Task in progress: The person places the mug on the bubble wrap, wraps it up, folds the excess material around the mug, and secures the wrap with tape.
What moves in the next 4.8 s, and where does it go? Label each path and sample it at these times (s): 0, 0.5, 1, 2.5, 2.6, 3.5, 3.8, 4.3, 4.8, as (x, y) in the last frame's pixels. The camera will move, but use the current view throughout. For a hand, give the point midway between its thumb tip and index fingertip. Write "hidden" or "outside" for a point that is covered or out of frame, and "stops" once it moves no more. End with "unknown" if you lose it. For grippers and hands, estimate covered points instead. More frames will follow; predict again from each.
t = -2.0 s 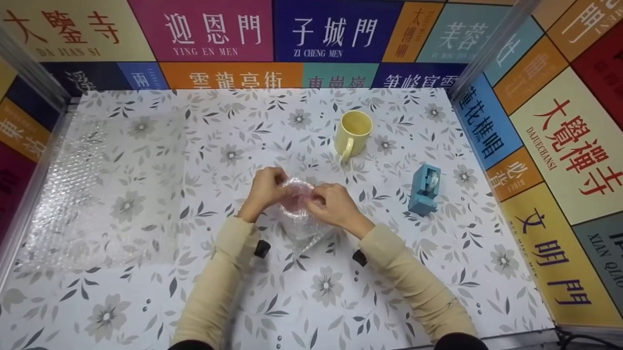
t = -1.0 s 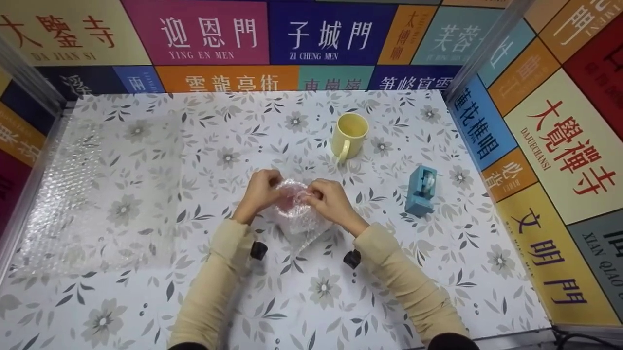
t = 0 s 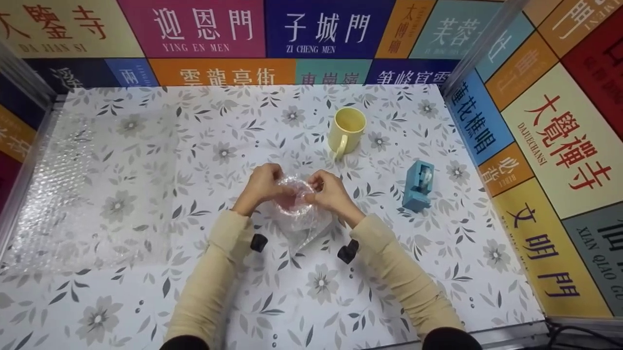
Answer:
right hand: (315, 188) (314, 189) (314, 188) (316, 187) (319, 188) (334, 210) (329, 218) (321, 210) (328, 196)

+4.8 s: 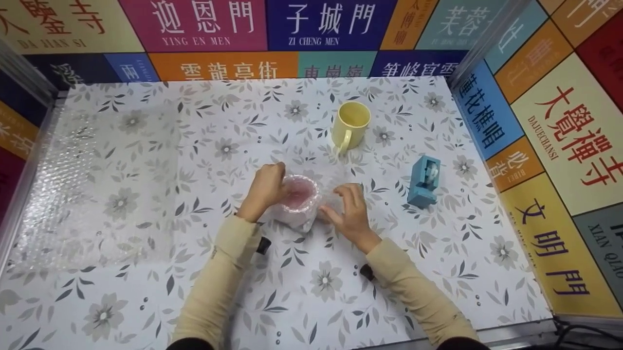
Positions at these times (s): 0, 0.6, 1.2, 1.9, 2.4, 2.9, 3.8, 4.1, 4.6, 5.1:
right hand: (332, 193) (329, 193) (325, 197) (330, 200) (327, 201) (325, 200) (328, 184) (331, 184) (323, 187) (325, 182)

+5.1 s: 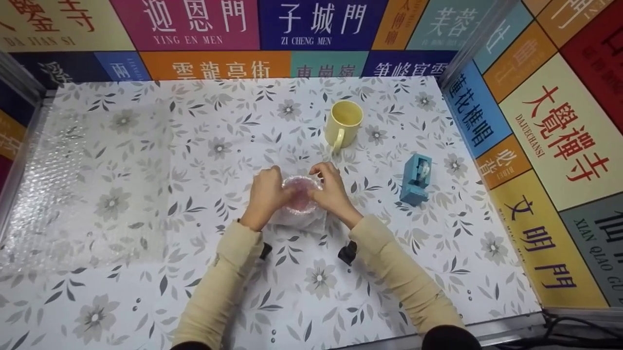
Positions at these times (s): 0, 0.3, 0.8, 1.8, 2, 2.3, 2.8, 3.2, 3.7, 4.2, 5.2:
left hand: (295, 181) (293, 183) (294, 184) (294, 183) (293, 182) (299, 183) (312, 176) stops
right hand: (318, 179) (319, 180) (325, 183) (326, 185) (323, 185) (323, 185) (326, 184) (340, 187) (400, 197) (430, 194) (426, 185)

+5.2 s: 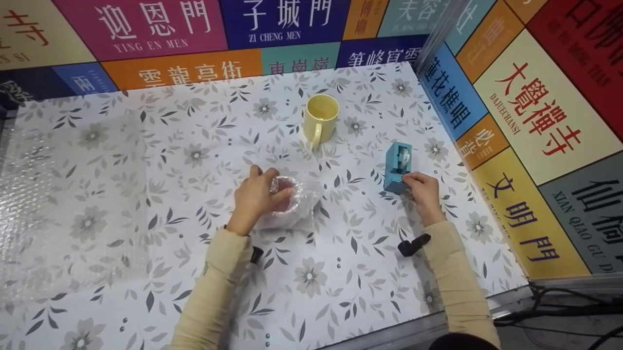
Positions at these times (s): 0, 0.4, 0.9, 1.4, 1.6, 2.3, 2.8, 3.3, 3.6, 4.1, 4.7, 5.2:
piece of clear tape: hidden hidden hidden hidden hidden hidden hidden (399, 188) (400, 191) (402, 192) (398, 200) (374, 191)
right hand: (408, 172) (410, 172) (410, 170) (410, 168) (413, 165) (413, 171) (412, 179) (408, 187) (407, 191) (407, 192) (404, 200) (377, 188)

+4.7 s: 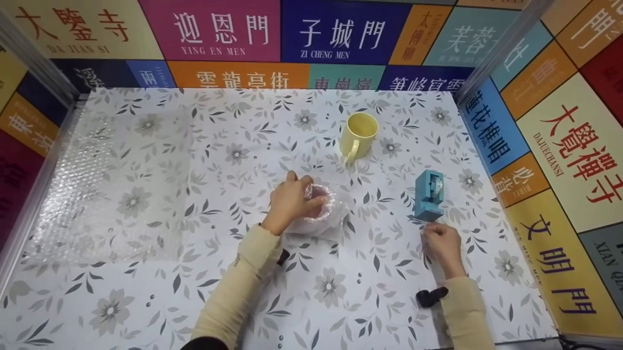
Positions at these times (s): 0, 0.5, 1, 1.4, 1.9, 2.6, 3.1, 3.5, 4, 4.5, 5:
piece of clear tape: (425, 226) (405, 212) (346, 201) (332, 203) (328, 202) (326, 201) (323, 201) (319, 199) (316, 199) (317, 199) hidden
left hand: (325, 190) (324, 189) (324, 189) (324, 190) (323, 189) (312, 188) (307, 191) stops
right hand: (432, 226) (408, 210) (355, 198) (342, 203) (338, 199) (337, 199) (335, 197) (333, 196) (331, 196) (332, 195) (336, 188)

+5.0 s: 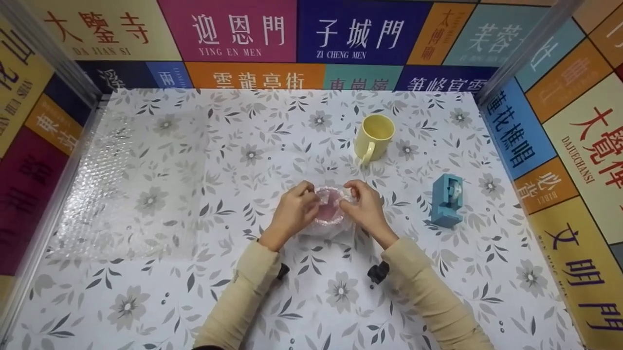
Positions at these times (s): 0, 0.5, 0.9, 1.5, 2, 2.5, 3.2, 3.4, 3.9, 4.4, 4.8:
right hand: (350, 191) (345, 188) (345, 190) (345, 188) (344, 187) (344, 187) (344, 182) (352, 180) (410, 193) (467, 202) (464, 204)

